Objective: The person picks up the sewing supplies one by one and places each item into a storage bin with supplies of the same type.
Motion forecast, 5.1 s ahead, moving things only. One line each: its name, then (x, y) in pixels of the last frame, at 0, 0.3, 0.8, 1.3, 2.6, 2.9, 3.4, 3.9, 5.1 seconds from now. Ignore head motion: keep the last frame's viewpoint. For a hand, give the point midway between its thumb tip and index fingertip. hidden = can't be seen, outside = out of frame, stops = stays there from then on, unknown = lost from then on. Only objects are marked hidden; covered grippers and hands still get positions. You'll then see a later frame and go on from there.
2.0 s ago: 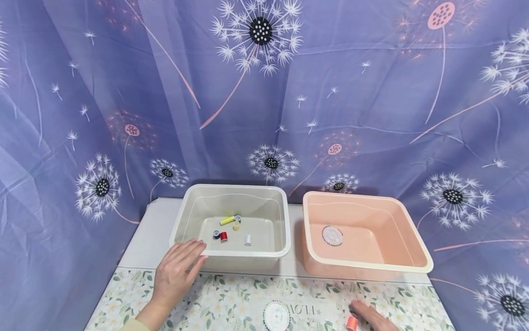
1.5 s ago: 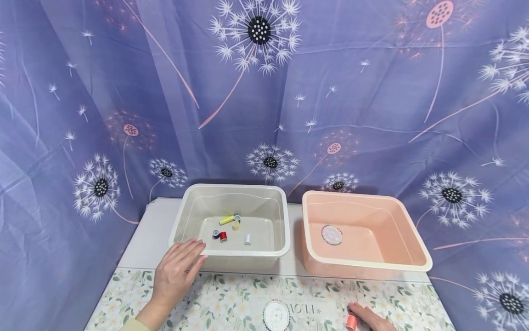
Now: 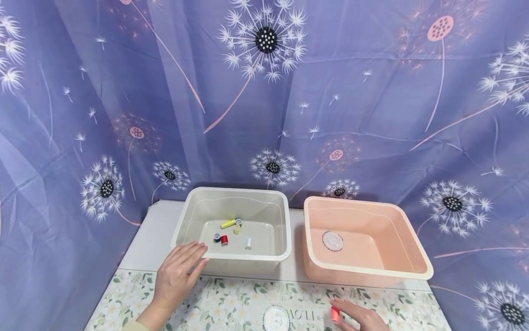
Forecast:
coral pink thread spool: (336, 314) (326, 309) (308, 292) (298, 273) (280, 237) (275, 231) (268, 224) (259, 217) (243, 209)
right hand: (333, 312) (324, 308) (307, 292) (298, 272) (281, 237) (275, 232) (268, 224) (260, 218) (243, 213)

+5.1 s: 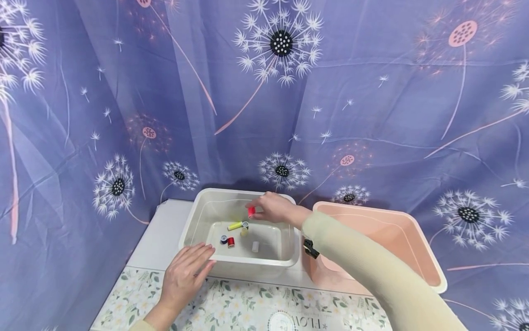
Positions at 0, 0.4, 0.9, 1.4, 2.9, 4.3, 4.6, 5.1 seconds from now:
coral pink thread spool: (251, 211) (247, 211) (250, 213) (250, 217) (250, 240) stops
right hand: (251, 216) (248, 214) (252, 220) (251, 225) (261, 222) (303, 250) (310, 261) (319, 276)

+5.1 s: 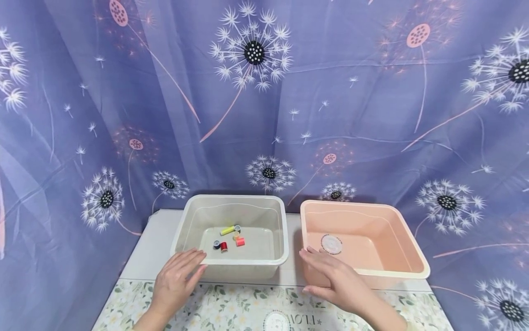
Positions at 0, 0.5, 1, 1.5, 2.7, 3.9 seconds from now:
left hand: (208, 261) (210, 261) (207, 264) (202, 276) (212, 297) (248, 321)
right hand: (304, 271) (311, 283) (319, 291) (327, 297) (342, 310) (390, 278)

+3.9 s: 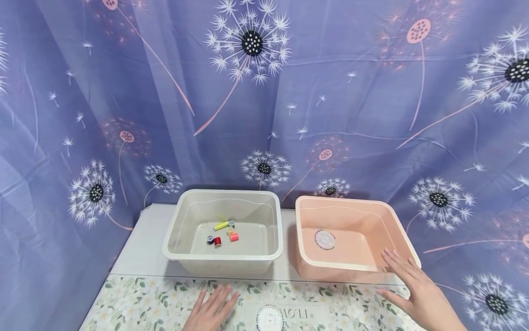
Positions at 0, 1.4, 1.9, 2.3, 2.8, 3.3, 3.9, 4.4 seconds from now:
left hand: (242, 316) (260, 318) (267, 318) (271, 318) (274, 320) stops

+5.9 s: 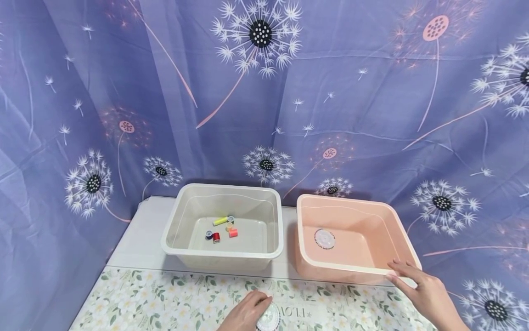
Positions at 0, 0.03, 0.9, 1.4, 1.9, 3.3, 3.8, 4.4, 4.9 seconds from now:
white pin wheel: (267, 317) (267, 317) (266, 310) (271, 303) (278, 297) (306, 252) (317, 245) (325, 237) (329, 234)
left hand: (278, 317) (278, 317) (273, 307) (277, 301) (283, 297) (312, 252) (324, 244) (330, 235) (335, 233)

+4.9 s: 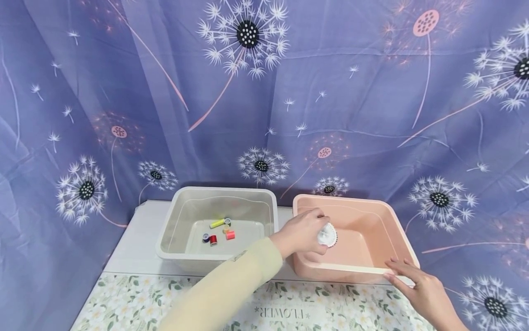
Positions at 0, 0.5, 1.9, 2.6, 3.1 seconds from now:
white pin wheel: (325, 234) (329, 232) (330, 239) (323, 246) (318, 251)
left hand: (331, 233) (334, 235) (340, 241) (344, 243) (346, 241)

